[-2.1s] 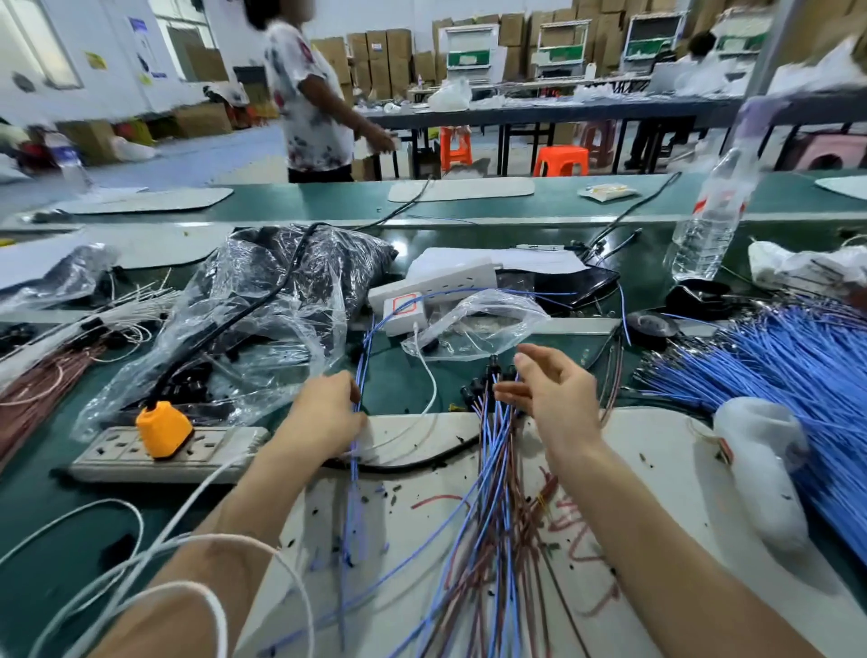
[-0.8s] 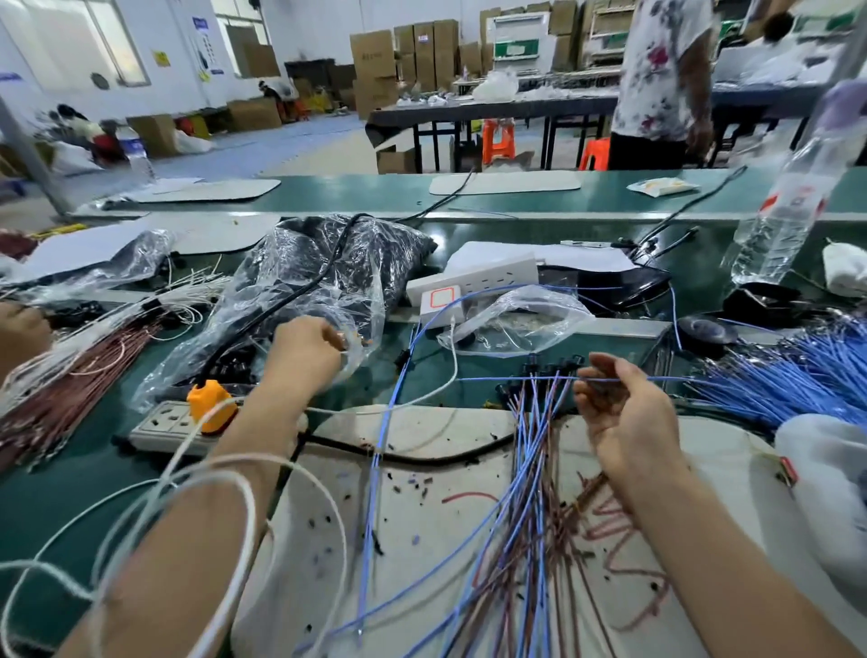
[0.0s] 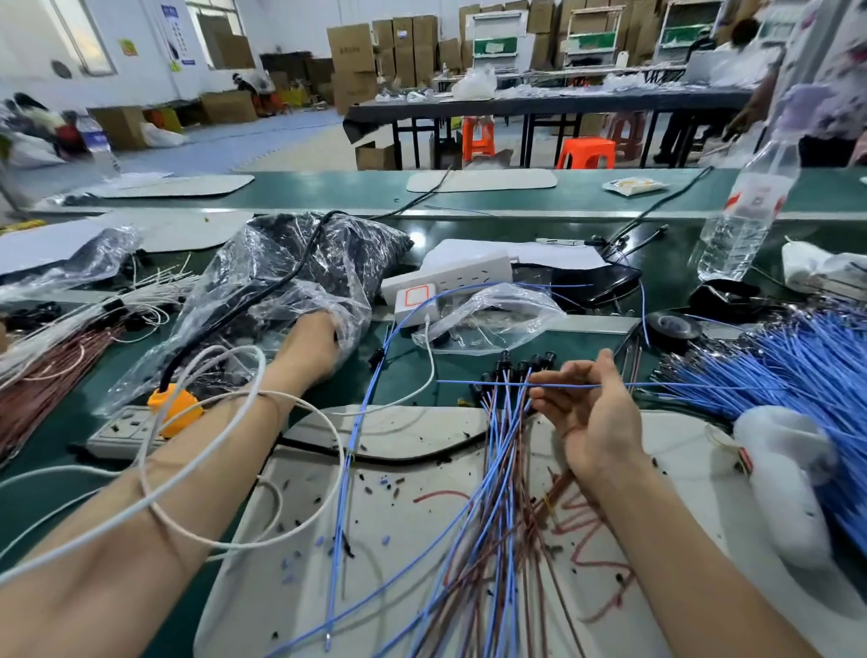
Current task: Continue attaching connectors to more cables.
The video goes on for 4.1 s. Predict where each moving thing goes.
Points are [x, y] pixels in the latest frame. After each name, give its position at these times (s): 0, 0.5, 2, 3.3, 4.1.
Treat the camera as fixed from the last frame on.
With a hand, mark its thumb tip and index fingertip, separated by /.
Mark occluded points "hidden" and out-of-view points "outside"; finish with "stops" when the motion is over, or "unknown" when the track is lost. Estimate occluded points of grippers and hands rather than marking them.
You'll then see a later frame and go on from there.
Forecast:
blue wire: [562, 385] [578, 371] [672, 402] [710, 459] [525, 343]
black socket connector: hidden hidden [531, 409] [542, 427] [678, 383]
left hand: [355, 340]/[342, 347] [375, 273]/[381, 266] [535, 420]/[541, 402] [565, 450]/[524, 415] [390, 340]/[394, 330]
right hand: [603, 348]/[562, 372] [553, 369]/[552, 359] [660, 381]/[635, 366] [565, 400]/[534, 399] [697, 366]/[692, 373]

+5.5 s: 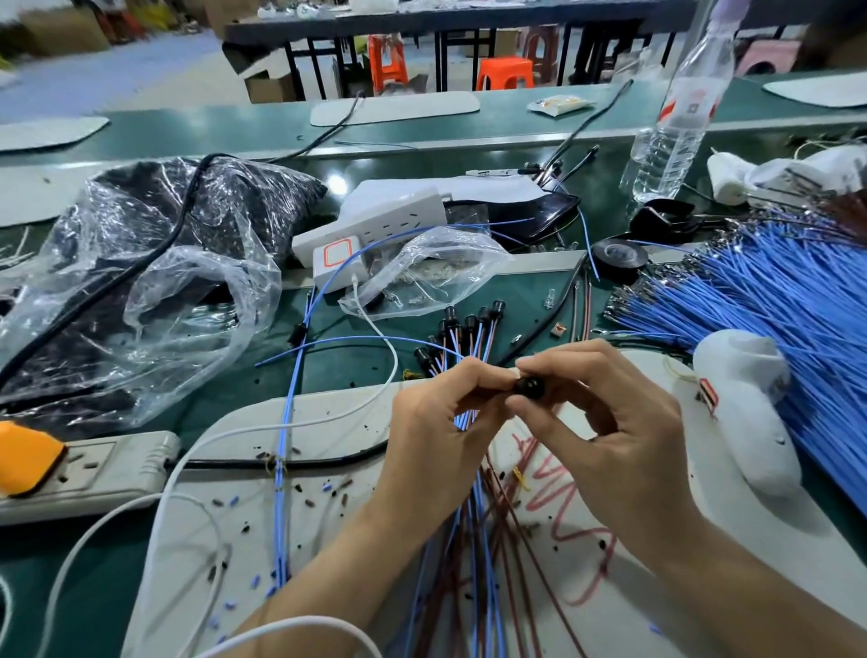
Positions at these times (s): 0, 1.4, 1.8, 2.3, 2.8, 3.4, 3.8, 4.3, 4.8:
blue wire: [400, 339] [371, 331] [383, 346] [387, 345] [381, 346] [380, 352] [384, 354] [380, 366] [370, 375]
black socket connector: [530, 388] [495, 372] [544, 418] [550, 435] [535, 419] [514, 393] [516, 389] [519, 390] [510, 380]
brown wire: [574, 332] [561, 391] [553, 367] [626, 321] [628, 304] [675, 291] [712, 318] [697, 319] [672, 354]
left hand: [516, 392]/[526, 376] [513, 382]/[506, 368] [529, 422]/[546, 403] [535, 439]/[549, 416] [521, 425]/[533, 399] [507, 405]/[519, 385] [512, 401]/[529, 374] [519, 403]/[526, 371] [515, 396]/[514, 362]
right hand: [509, 396]/[521, 367] [548, 414]/[541, 417] [547, 367]/[541, 368] [639, 310]/[683, 299] [575, 346]/[569, 352] [630, 310]/[600, 322] [593, 332]/[567, 335] [578, 339]/[545, 352] [539, 371]/[523, 369]

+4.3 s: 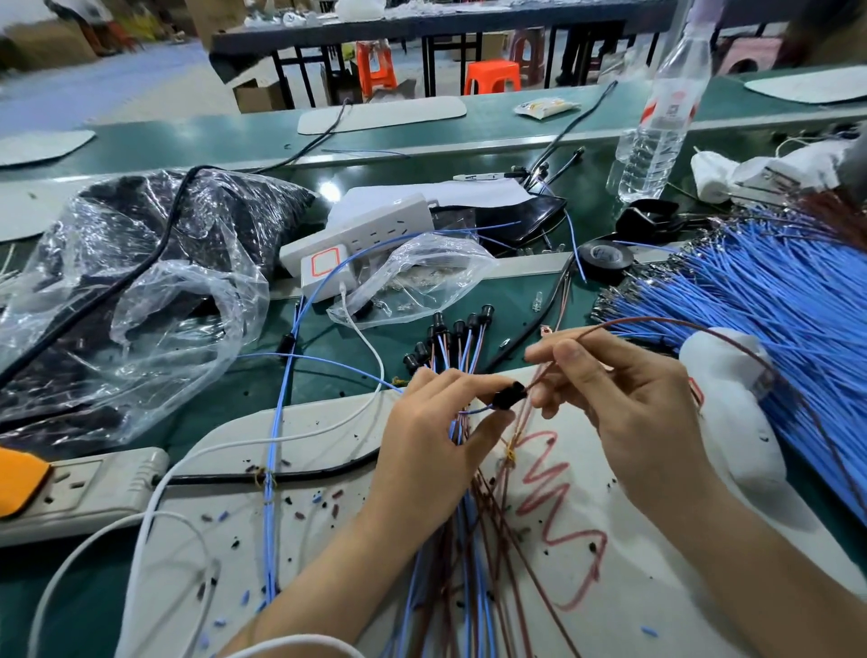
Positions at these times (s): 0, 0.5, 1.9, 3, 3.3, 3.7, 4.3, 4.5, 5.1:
blue wire: [368, 376] [358, 385] [341, 379] [346, 391] [344, 399] [345, 400] [345, 394] stops
black socket connector: [508, 395] [498, 385] [315, 320] [516, 401] [516, 402] [519, 405] [510, 399] [516, 404] [517, 403]
brown wire: [677, 322] [655, 356] [424, 444] [516, 476] [512, 480] [513, 482] [511, 473] stops
left hand: [508, 408]/[514, 376] [504, 401]/[502, 367] [325, 321]/[321, 304] [521, 405]/[526, 362] [520, 407]/[520, 376] [520, 412]/[520, 379] [506, 406]/[516, 373] [512, 407]/[519, 377] [518, 411]/[519, 379]
right hand: [562, 344]/[531, 357] [525, 376]/[510, 374] [515, 496]/[505, 521] [506, 410]/[504, 389] [498, 417]/[516, 407] [503, 417]/[520, 411] [505, 404]/[503, 396] [507, 407]/[512, 402] [507, 410]/[518, 404]

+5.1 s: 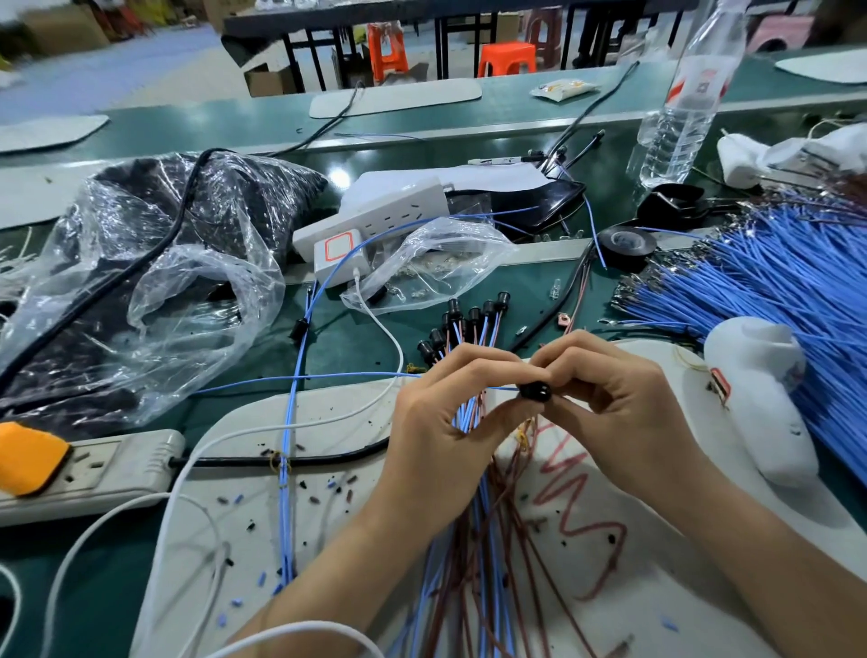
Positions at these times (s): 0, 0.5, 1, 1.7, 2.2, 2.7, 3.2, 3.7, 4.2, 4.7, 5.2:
blue wire: [363, 374] [362, 373] [305, 360] [312, 359] [345, 354] [340, 378] [347, 375] [352, 379] [359, 387] [332, 381] [530, 453]
black socket connector: [535, 391] [528, 385] [448, 340] [456, 343] [480, 355] [498, 364] [501, 368] [511, 380] [511, 379] [490, 359] [589, 224]
brown wire: [526, 464] [527, 461] [498, 400] [495, 395] [504, 396] [503, 435] [507, 441] [516, 453] [515, 453] [416, 479] [542, 410]
small clear bulb: hidden hidden hidden [514, 271] [494, 351] [511, 355] [515, 360] [522, 376] [520, 374] [510, 362] hidden
left hand: [537, 398]/[539, 365] [533, 393]/[541, 371] [466, 350]/[469, 319] [468, 356]/[472, 324] [485, 370]/[491, 345] [499, 370]/[511, 353] [498, 369]/[503, 376] [513, 393]/[512, 396] [504, 374]/[512, 385] [480, 336]/[480, 344] [516, 526]/[615, 350]
right hand: [524, 398]/[537, 391] [516, 403]/[524, 396] [536, 278]/[506, 270] [513, 278]/[515, 262] [503, 359]/[497, 345] [519, 366]/[515, 341] [521, 371]/[511, 355] [527, 394]/[512, 369] [528, 382]/[520, 382] [496, 385]/[488, 381] [582, 210]/[580, 216]

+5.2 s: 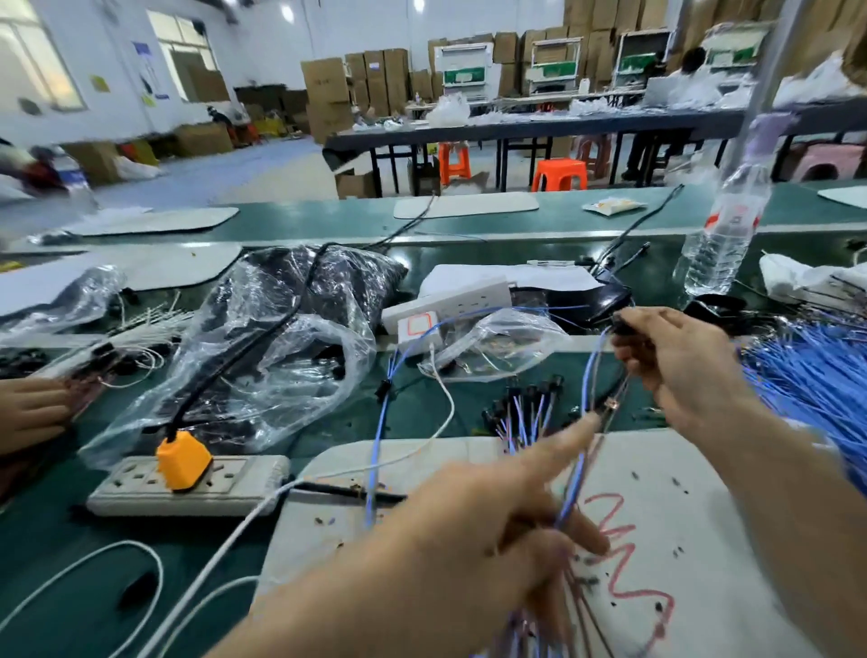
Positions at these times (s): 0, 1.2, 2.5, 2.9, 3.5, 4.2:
blue wire: [576, 475] [550, 508] stops
black socket connector: [623, 327] [561, 406] stops
blue wire: [373, 475] [373, 475] [357, 484] [364, 519] [565, 412] [610, 420]
blue wire with black connector: [467, 316] [471, 314] [518, 311] stops
left hand: [563, 538]/[632, 413] [390, 362]/[399, 359] [369, 404]/[361, 398] [435, 389]/[424, 387] [416, 447]/[412, 448] [334, 362]/[339, 373]
right hand: [618, 315]/[616, 319] [460, 442]/[451, 403] [536, 406]/[517, 401] [482, 392]/[462, 408] [671, 323]/[651, 323] [653, 389]/[625, 385]

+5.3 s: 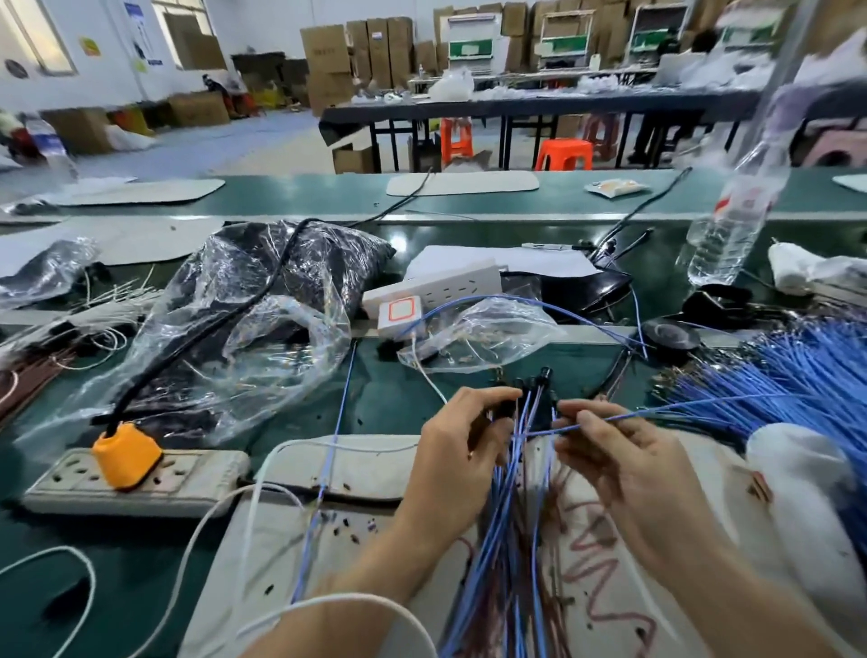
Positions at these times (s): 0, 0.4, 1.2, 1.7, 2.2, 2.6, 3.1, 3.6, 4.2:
blue wire: [677, 406] [682, 406] [673, 444] [683, 487] [677, 430] [650, 404] [483, 419] [416, 420] [420, 417]
black socket connector: [504, 407] [512, 414] [511, 420] [523, 434] [545, 423] [609, 401] [649, 388] [551, 437] [540, 442]
left hand: [503, 418]/[522, 389] [514, 425]/[525, 402] [514, 428]/[522, 405] [523, 437]/[530, 415] [539, 437]/[529, 436] [480, 416]/[514, 413] [420, 360]/[413, 351] [530, 431]/[541, 427] [522, 440]/[537, 428]
right hand: [581, 413]/[565, 409] [611, 396]/[610, 366] [589, 422]/[606, 381] [567, 428]/[576, 395] [550, 439]/[546, 423] [615, 406]/[608, 392] [649, 372]/[662, 373] [542, 439]/[546, 423] [528, 450]/[532, 429]

